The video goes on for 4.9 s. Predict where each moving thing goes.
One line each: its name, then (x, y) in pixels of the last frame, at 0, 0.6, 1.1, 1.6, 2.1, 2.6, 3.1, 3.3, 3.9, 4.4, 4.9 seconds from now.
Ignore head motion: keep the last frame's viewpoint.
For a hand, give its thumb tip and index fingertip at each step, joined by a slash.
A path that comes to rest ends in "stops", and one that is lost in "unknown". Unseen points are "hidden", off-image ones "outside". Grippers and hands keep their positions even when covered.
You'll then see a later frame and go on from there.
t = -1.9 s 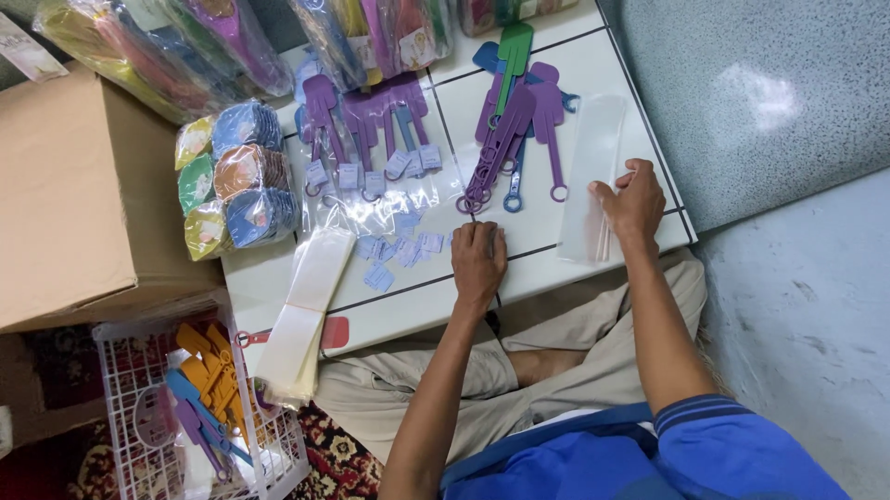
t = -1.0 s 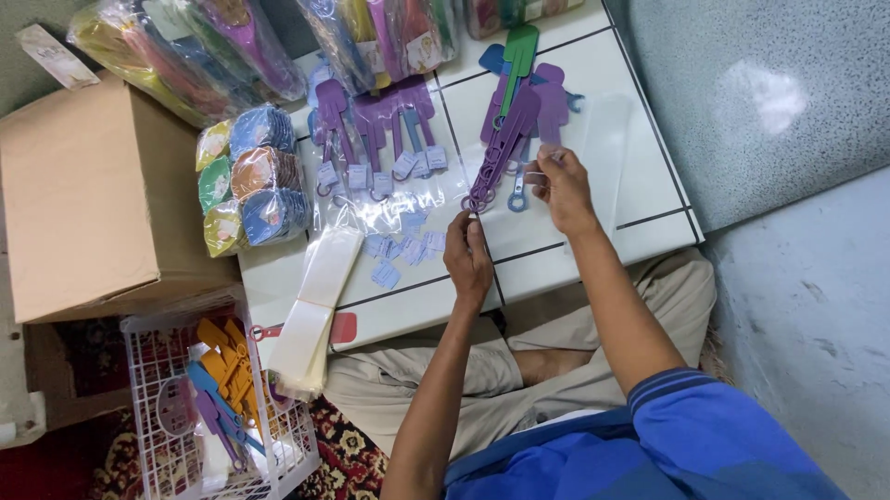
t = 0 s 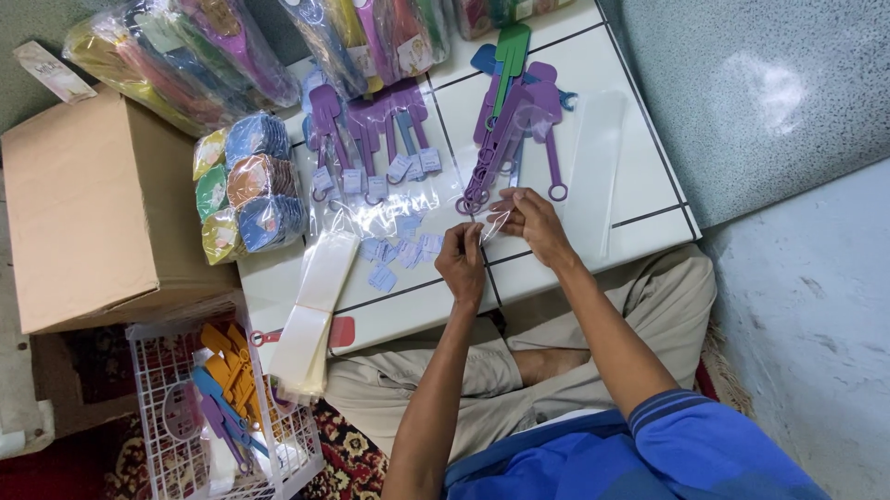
clear plastic sleeve: (515, 164) (524, 159) (532, 149) (534, 148) (531, 156) (531, 149) stops
purple plastic spatula: (499, 143) (499, 143) (503, 133) (474, 148) (477, 218) (478, 222) (475, 222) (468, 229) (458, 238) stops
left hand: (473, 223)/(474, 226) (471, 223)/(463, 214) (498, 154)/(482, 155) (485, 160)/(471, 153) (470, 242)/(456, 210) (484, 222)/(493, 198) (497, 223)/(489, 195) (489, 233)/(483, 207) (485, 239)/(492, 214) stops

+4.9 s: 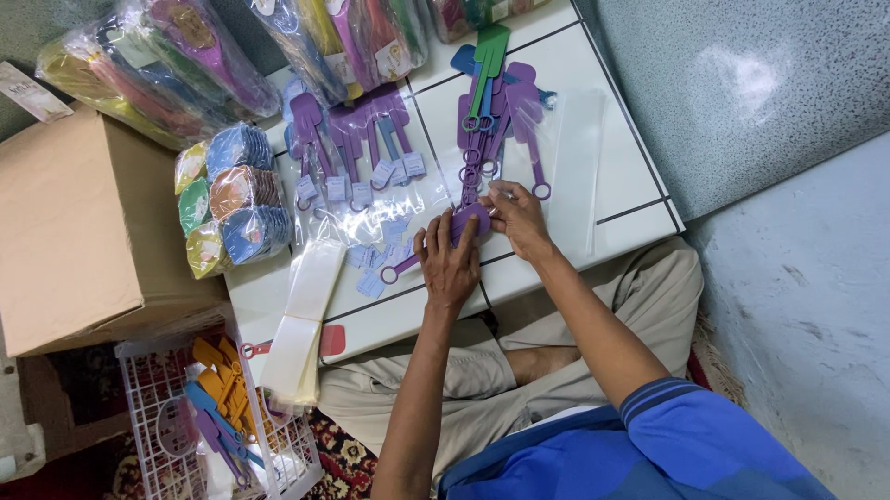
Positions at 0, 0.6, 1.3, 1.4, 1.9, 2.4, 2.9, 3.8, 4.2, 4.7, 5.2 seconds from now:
clear plastic sleeve: (515, 150) (513, 152) (505, 156) (508, 152) (516, 153) (517, 154) (517, 161) (515, 164) (511, 163) (503, 178) (501, 179)
purple plastic spatula: (444, 242) (445, 242) (450, 242) (451, 242) (450, 224) (457, 216) (473, 198) (495, 186) (504, 173) stops
left hand: (473, 238)/(474, 216) (475, 240)/(477, 219) (479, 234)/(459, 210) (482, 235)/(457, 211) (449, 232)/(438, 216) (456, 229)/(444, 215) (444, 231)/(430, 210) (450, 233)/(434, 214) (447, 232)/(445, 219) (444, 227)/(438, 219) (457, 228)/(442, 215)
right hand: (490, 190)/(491, 183) (488, 193)/(490, 185) (476, 212)/(481, 203) (472, 217)/(477, 210) (484, 196)/(488, 195) (483, 205)/(485, 202) (485, 198)/(486, 198) (494, 192)/(495, 195) (486, 199)/(487, 199) (487, 199)/(489, 198) (479, 207)/(479, 201)

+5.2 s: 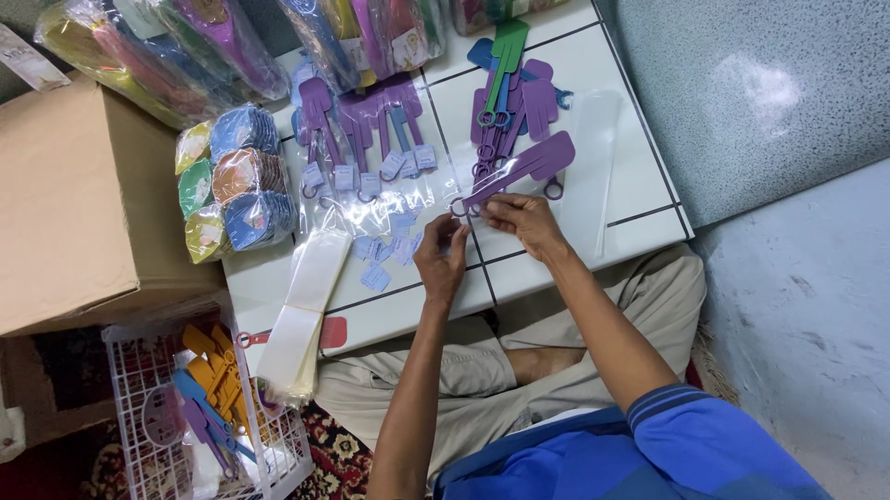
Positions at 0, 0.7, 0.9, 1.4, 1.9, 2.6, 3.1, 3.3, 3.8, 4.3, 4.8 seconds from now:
clear plastic sleeve: (512, 178) (507, 189) (508, 188) (511, 188) (517, 184) (525, 175) stops
purple plastic spatula: (517, 171) (510, 185) (510, 184) (515, 181) (525, 176) (535, 164) (542, 157) (539, 155) (537, 164) stops
small pale blue paper label: hidden hidden hidden hidden hidden hidden (420, 247) (420, 247) (420, 247) (439, 252) (458, 257)
left hand: (465, 225)/(451, 211) (445, 222)/(442, 221) (446, 222)/(440, 226) (448, 223)/(440, 222) (464, 226)/(433, 202) (470, 228)/(449, 196) (479, 233)/(468, 203) (478, 234)/(466, 203) (466, 233)/(453, 208) (437, 227)/(412, 209) (454, 260)/(441, 244)
right hand: (487, 205)/(487, 199) (510, 185)/(505, 188) (509, 186)/(506, 190) (506, 187)/(503, 191) (500, 188)/(500, 193) (494, 194)/(497, 190) (481, 208)/(503, 178) (479, 209)/(488, 193) (484, 201)/(498, 194) stops

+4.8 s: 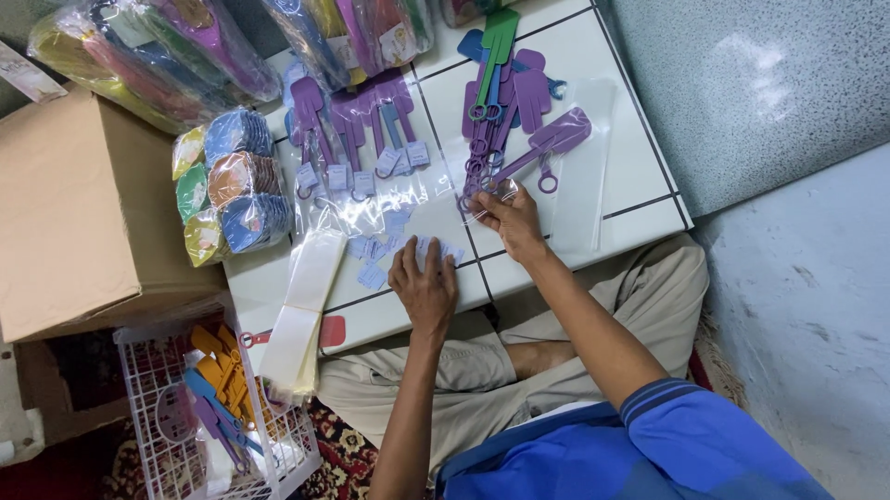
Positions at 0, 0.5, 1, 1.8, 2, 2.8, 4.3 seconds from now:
small pale blue paper label: (452, 253) (457, 258) (475, 272) (492, 291) (483, 277) (449, 221) (446, 226)
left hand: (448, 255)/(435, 240) (492, 277)/(465, 256) (480, 278)/(475, 262) (490, 301)/(492, 285) (450, 262)/(450, 247) (446, 221)/(446, 220) (446, 220)/(443, 220)

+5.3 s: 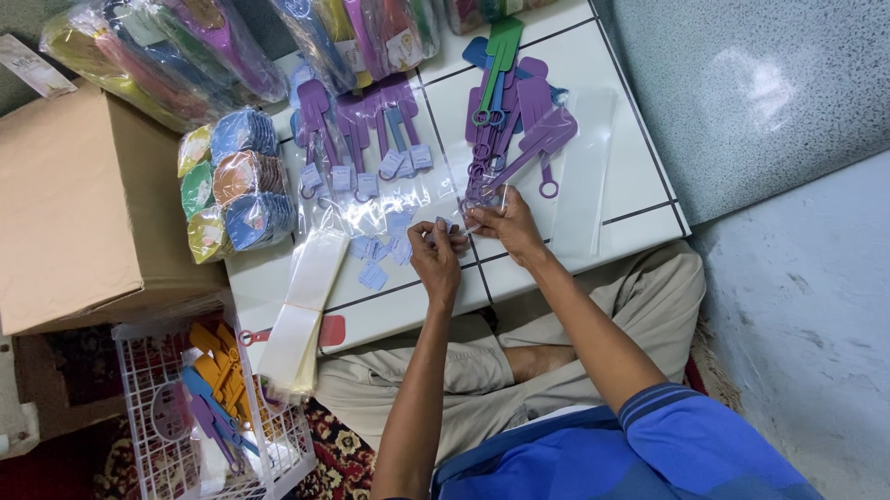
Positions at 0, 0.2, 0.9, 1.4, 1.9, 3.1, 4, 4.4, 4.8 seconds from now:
small pale blue paper label: (446, 228) (448, 228) (451, 226) (452, 227) (453, 231) (460, 226) (466, 224) stops
left hand: (439, 221)/(438, 226) (443, 222)/(440, 228) (444, 223)/(445, 229) (443, 225)/(443, 230) (458, 226)/(454, 223) stops
right hand: (472, 210)/(488, 192) (473, 210)/(487, 193) (476, 211)/(487, 194) (475, 211)/(487, 194) (472, 213)/(486, 193) (473, 217)/(486, 193) (490, 191)/(485, 194) (488, 198)/(496, 183) (488, 202)/(500, 185)

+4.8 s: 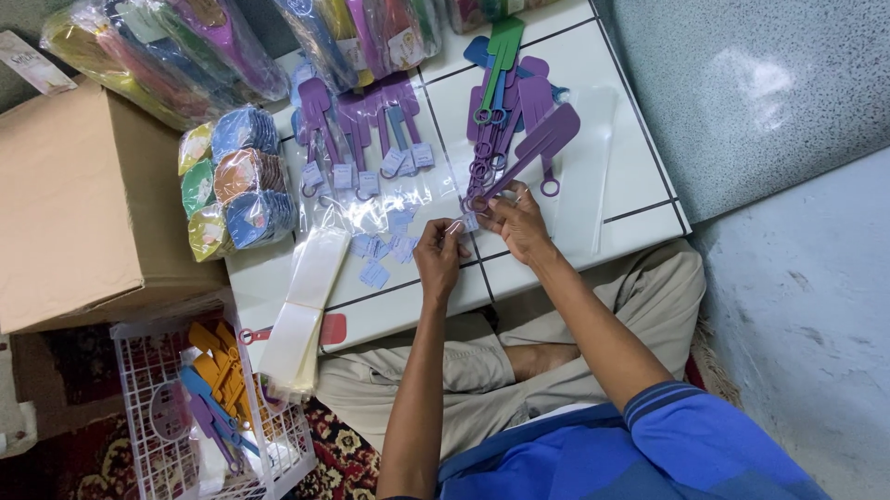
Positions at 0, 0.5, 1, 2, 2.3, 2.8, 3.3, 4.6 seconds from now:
right hand: (488, 202)/(500, 185) (480, 207)/(496, 186) (477, 207)/(491, 187) (473, 206)/(487, 185) (481, 203)/(500, 186) (485, 200)/(505, 186) (501, 187)/(506, 187) (497, 187)/(504, 186)

